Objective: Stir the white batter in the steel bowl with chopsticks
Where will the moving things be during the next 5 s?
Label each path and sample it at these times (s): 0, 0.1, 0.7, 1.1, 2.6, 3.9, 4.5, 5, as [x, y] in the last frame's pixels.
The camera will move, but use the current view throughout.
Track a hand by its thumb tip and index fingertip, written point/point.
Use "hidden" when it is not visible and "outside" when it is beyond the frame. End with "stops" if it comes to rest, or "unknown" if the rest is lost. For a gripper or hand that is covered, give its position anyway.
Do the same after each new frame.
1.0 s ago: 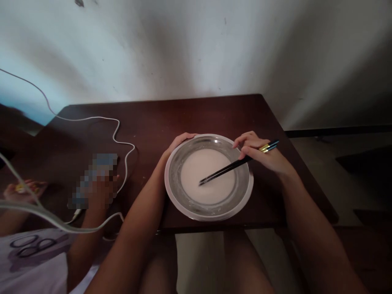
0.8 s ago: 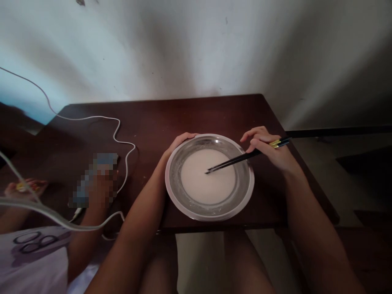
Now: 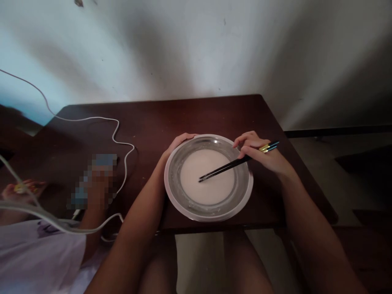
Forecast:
pair of black chopsticks with gold bands: [239, 162] [236, 159] [238, 162] [236, 159] [246, 155] [246, 162] [240, 156] [239, 153]
right hand: [239, 147]/[239, 160] [238, 148]/[237, 159] [239, 149]/[239, 161] [239, 148]/[238, 159] [244, 142]/[241, 155] [244, 145]/[244, 161] [239, 146]/[239, 153] [240, 150]/[248, 140]

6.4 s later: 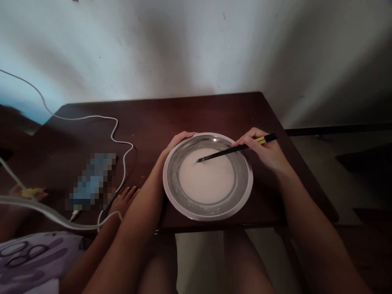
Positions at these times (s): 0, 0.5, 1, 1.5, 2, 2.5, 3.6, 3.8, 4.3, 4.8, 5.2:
pair of black chopsticks with gold bands: [237, 149] [240, 148] [252, 146] [251, 151] [245, 158] [240, 157] [240, 149] [249, 155] [249, 156] [243, 158] [249, 156]
right hand: [242, 136]/[243, 145] [246, 133]/[246, 145] [258, 126]/[254, 143] [261, 128]/[255, 147] [250, 137]/[247, 153] [245, 140]/[240, 145] [242, 138]/[239, 140] [250, 134]/[245, 137] [250, 134]/[245, 138] [245, 139]/[239, 142] [249, 135]/[244, 138]

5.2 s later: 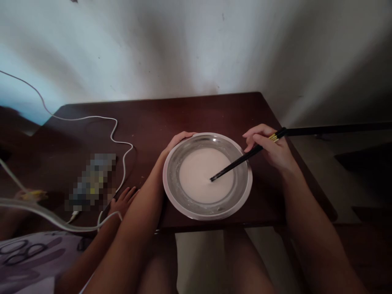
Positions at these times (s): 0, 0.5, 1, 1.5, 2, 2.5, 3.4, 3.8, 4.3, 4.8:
pair of black chopsticks with gold bands: [249, 155] [243, 156] [239, 156] [240, 151] [242, 148] [246, 147] [245, 148] [242, 149] [246, 149] [248, 153]
right hand: [248, 135]/[243, 137] [245, 138]/[240, 140] [240, 141]/[236, 143] [242, 140]/[238, 141] [244, 137]/[240, 139] [247, 133]/[243, 136] [245, 135]/[241, 137] [243, 138]/[240, 140] [247, 134]/[243, 136] [247, 135]/[243, 139]

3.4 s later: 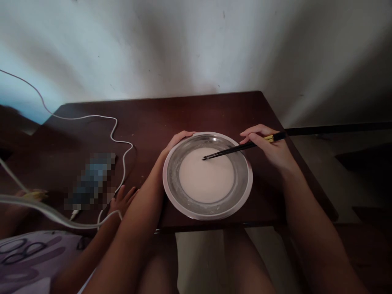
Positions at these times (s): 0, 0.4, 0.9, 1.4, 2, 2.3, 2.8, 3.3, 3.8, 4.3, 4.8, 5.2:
pair of black chopsticks with gold bands: [244, 147] [241, 149] [246, 148] [247, 153] [244, 151] [243, 150] [248, 150] [243, 157] [241, 156] [245, 150] stops

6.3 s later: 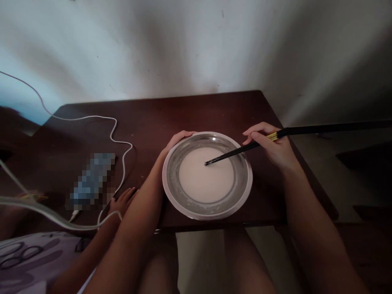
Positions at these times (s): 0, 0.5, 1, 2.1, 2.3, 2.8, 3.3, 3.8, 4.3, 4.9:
pair of black chopsticks with gold bands: [246, 148] [242, 155] [238, 156] [252, 146] [237, 155] [241, 149] [250, 147] [251, 149] [249, 152] [238, 158]
right hand: [246, 133]/[243, 136] [241, 139]/[239, 143] [239, 140]/[236, 143] [250, 131]/[246, 133] [240, 139]/[236, 143] [244, 136]/[239, 138] [249, 130]/[246, 133] [251, 130]/[246, 134] [247, 135]/[243, 138] [240, 142]/[236, 144]

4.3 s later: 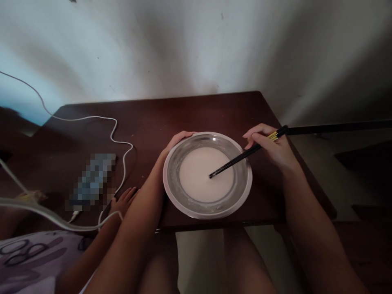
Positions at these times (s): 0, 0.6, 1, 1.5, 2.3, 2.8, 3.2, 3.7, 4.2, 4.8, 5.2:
pair of black chopsticks with gold bands: [249, 152] [239, 157] [245, 155] [241, 155] [251, 149] [247, 152] [244, 153] [237, 152] [246, 145] [241, 155] [242, 156]
right hand: [247, 134]/[243, 138] [240, 141]/[236, 144] [244, 138]/[241, 141] [241, 140]/[238, 143] [249, 132]/[246, 135] [245, 135]/[242, 138] [243, 137]/[240, 140] [240, 139]/[237, 142] [246, 132]/[243, 136] [241, 140]/[237, 144] [243, 138]/[238, 142]

